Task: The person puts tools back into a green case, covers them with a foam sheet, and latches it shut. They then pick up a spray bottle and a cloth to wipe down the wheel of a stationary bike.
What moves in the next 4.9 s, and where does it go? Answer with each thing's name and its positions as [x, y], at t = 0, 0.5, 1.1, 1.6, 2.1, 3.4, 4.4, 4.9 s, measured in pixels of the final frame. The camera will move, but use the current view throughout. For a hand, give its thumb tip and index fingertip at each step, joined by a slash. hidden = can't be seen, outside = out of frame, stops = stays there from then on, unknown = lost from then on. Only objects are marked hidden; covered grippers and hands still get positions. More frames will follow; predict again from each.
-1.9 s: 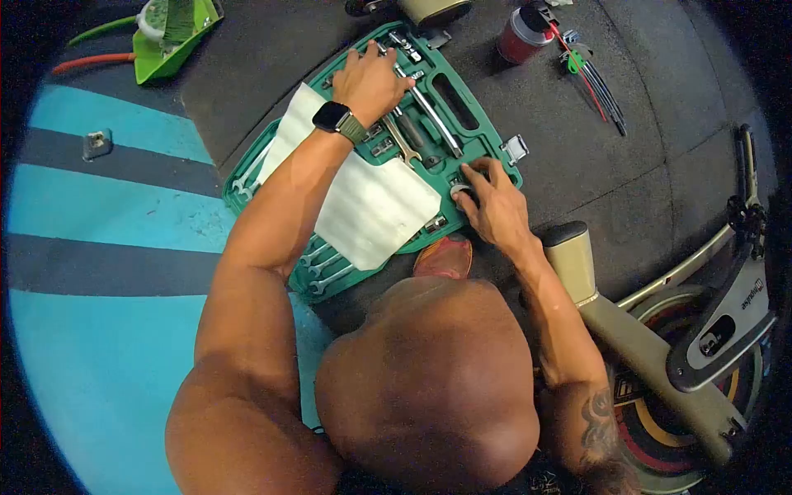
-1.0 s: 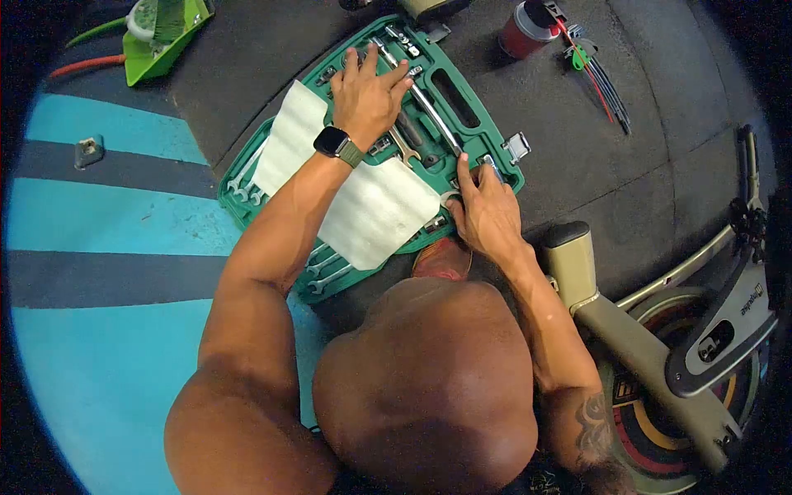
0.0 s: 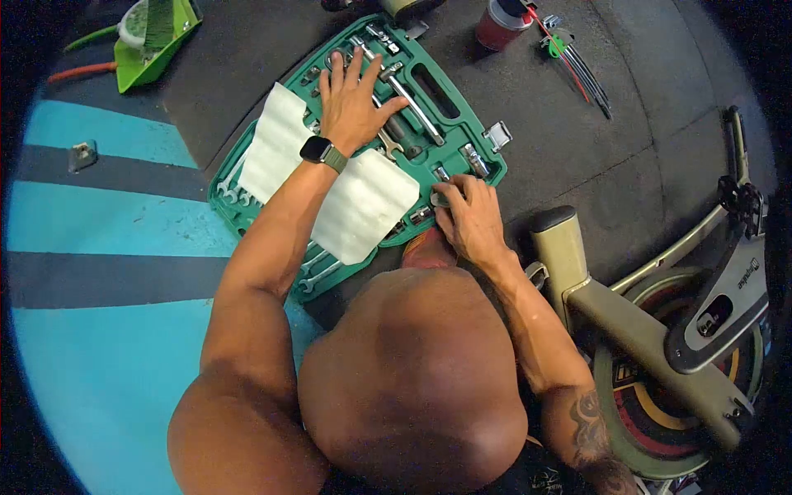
ring-shaped metal tool: [439, 198] [522, 172] [517, 172] [477, 179] [450, 156] [424, 146] [478, 197] [511, 185]
left hand: [405, 101]/[379, 56] [384, 147]/[370, 114] [352, 124]/[340, 102] [431, 187]/[434, 166] [457, 181]/[439, 147] [428, 163]/[414, 127] [468, 198]/[467, 173] [486, 178]/[490, 164]
right hand: [444, 208]/[440, 184] [528, 167]/[526, 150] [524, 168]/[523, 149] [484, 175]/[488, 156] [490, 178]/[494, 159] [493, 173]/[497, 157] [492, 203]/[493, 196] [519, 189]/[523, 177]

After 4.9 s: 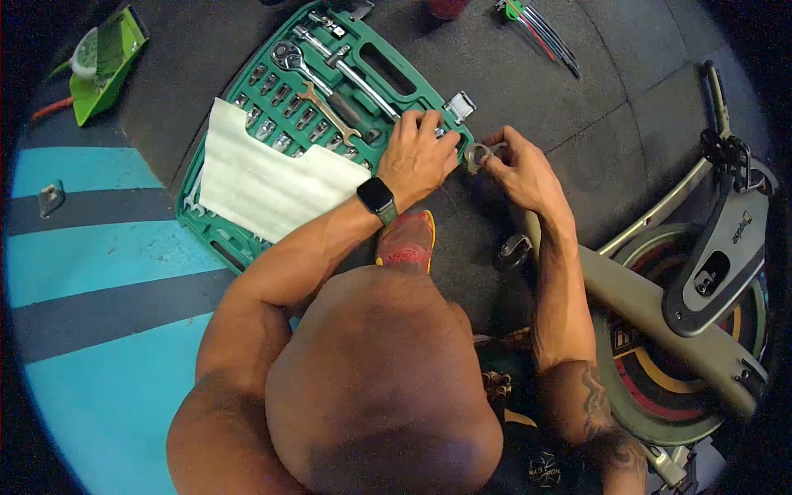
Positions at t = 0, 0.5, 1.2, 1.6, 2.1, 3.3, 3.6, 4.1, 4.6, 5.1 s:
ring-shaped metal tool: [479, 156] [471, 160] [478, 159] [466, 158] [445, 152] [449, 155] [449, 153] stops
deep chrome socket: [441, 132] [446, 141] [421, 116] [416, 119] [432, 135] [439, 135] [443, 144] [442, 139] stops
left hand: [451, 152]/[454, 136] [449, 158]/[437, 123] [422, 119]/[420, 107] [415, 114]/[414, 103] [432, 132]/[434, 122] [429, 149]/[451, 135] [430, 142]/[442, 129] [437, 144]/[440, 126] [433, 141]/[426, 124] [436, 136]/[423, 122]
right hand: [488, 159]/[492, 146] [480, 164]/[483, 151] [488, 160]/[487, 146] [473, 160]/[476, 145] [448, 164]/[464, 148] [464, 152]/[467, 141] [465, 150]/[470, 144] [448, 167]/[466, 146] [456, 159]/[467, 145] [458, 152]/[471, 135]

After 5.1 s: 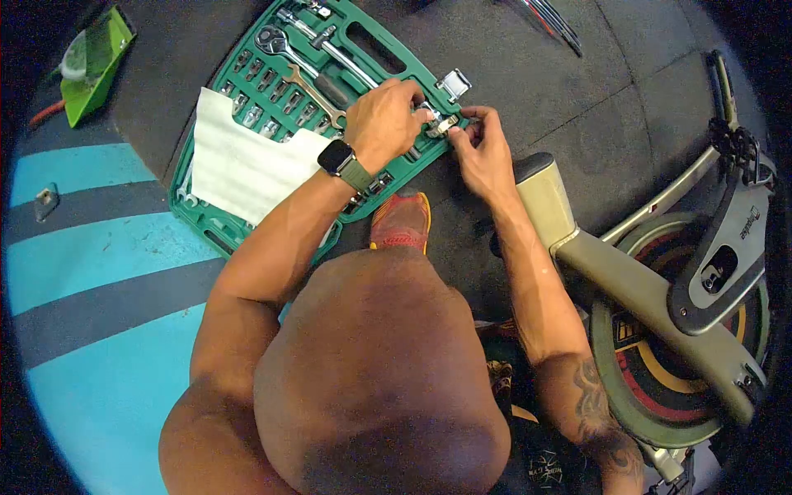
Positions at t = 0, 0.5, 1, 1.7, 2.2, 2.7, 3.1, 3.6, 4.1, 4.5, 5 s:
left hand: [428, 115]/[414, 101] [428, 114]/[415, 101] [435, 126]/[419, 99] [426, 145]/[421, 134] [435, 138]/[423, 127] [435, 139]/[429, 124] [449, 136]/[447, 118] [447, 141]/[453, 123] [428, 161]/[429, 118] [431, 138]/[430, 108] [274, 122]/[253, 107]
right hand: [452, 132]/[466, 114] [451, 128]/[467, 114] [446, 136]/[467, 114] [448, 139]/[452, 121] [455, 134]/[471, 115] [452, 133]/[464, 114] [456, 131]/[469, 111] [472, 119]/[483, 103] [445, 139]/[459, 103] [494, 98]/[495, 92] [490, 47]/[494, 33]

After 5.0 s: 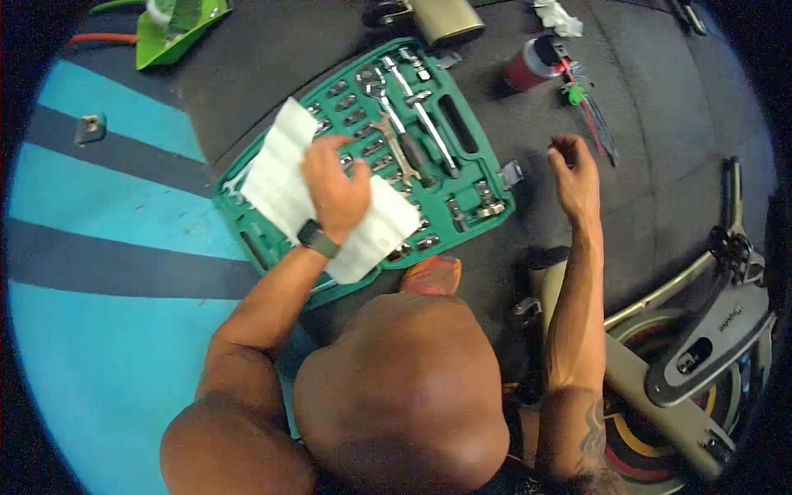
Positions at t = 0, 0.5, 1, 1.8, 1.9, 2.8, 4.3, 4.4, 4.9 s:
white foam sheet: [316, 196] [324, 196] [355, 177] [421, 162] [422, 162] [407, 158] [402, 147] [401, 147] [405, 163]
left hand: [360, 161]/[347, 140] [280, 171]/[243, 166] [260, 138]/[267, 128] [354, 85]/[350, 67] [353, 89]/[347, 70] [453, 140]/[428, 85] [491, 198]/[483, 149] [498, 199]/[488, 149] [356, 152]/[334, 121]
right hand: [550, 151]/[555, 139] [493, 215]/[504, 191] [516, 213]/[518, 199] [507, 217]/[518, 194] [506, 214]/[518, 191] [501, 205]/[514, 179] [503, 209]/[511, 209] [507, 208]/[513, 208] [529, 206]/[532, 191]

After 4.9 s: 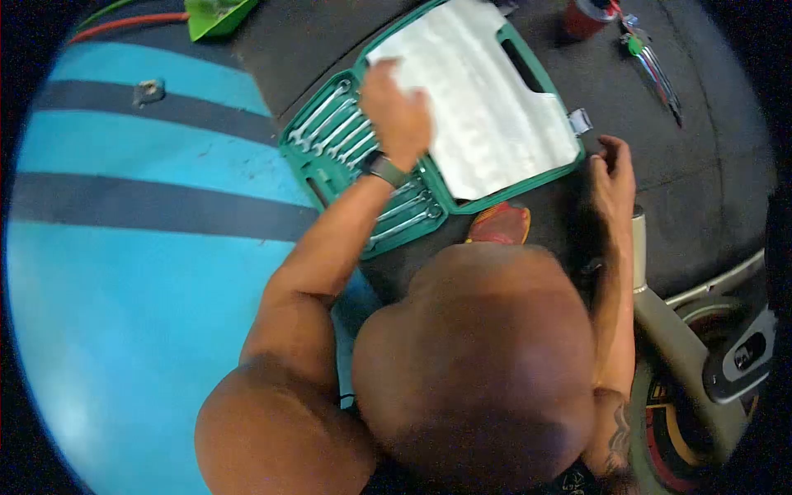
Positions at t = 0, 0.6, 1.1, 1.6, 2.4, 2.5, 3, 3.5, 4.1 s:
green plastic tool case: [423, 130] [423, 131] [408, 141] [440, 131] [467, 100] [466, 100] [467, 109] [479, 111] [472, 111]
left hand: [422, 91]/[398, 61] [313, 181]/[303, 190] [263, 166]/[276, 175] [368, 93]/[361, 102] [564, 62]/[541, 59] [564, 62]/[545, 61] [492, 23]/[482, 2] [523, 27]/[509, 12] [525, 37]/[523, 23]
right hand: [599, 155]/[602, 140] [595, 148]/[599, 131] [606, 136]/[610, 118] [495, 223]/[472, 198] [558, 169]/[574, 137] stops

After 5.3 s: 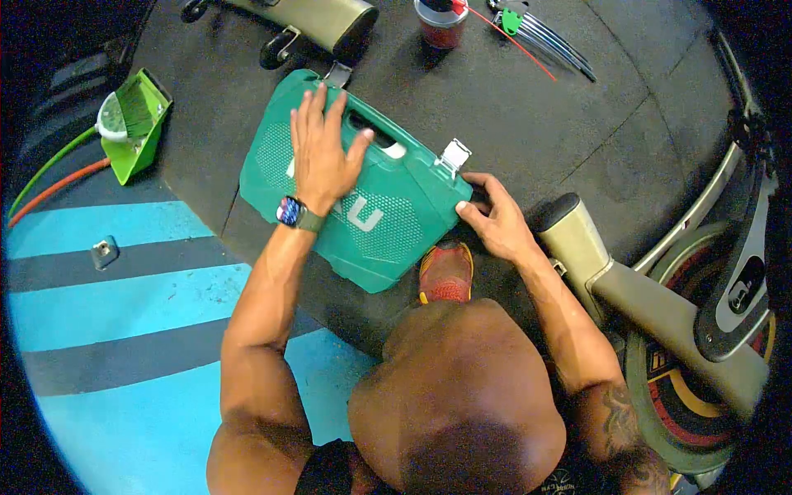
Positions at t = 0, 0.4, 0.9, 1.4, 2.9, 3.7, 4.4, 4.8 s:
green plastic tool case: [355, 183] [355, 182] [354, 183] [348, 177] [352, 166] stops
left hand: [368, 133]/[346, 95] [421, 205]/[395, 159] [419, 203]/[394, 155] [265, 148]/[247, 147] [351, 258]/[370, 295] [351, 163]/[288, 136] [281, 156]/[266, 155] [283, 160]/[286, 161]
right hand: [460, 206]/[468, 176] [467, 164]/[470, 145] [458, 159]/[462, 145] [453, 209]/[472, 186] [438, 164]/[433, 156] [431, 150]/[433, 152] [443, 163]/[440, 160] [439, 197]/[429, 180]

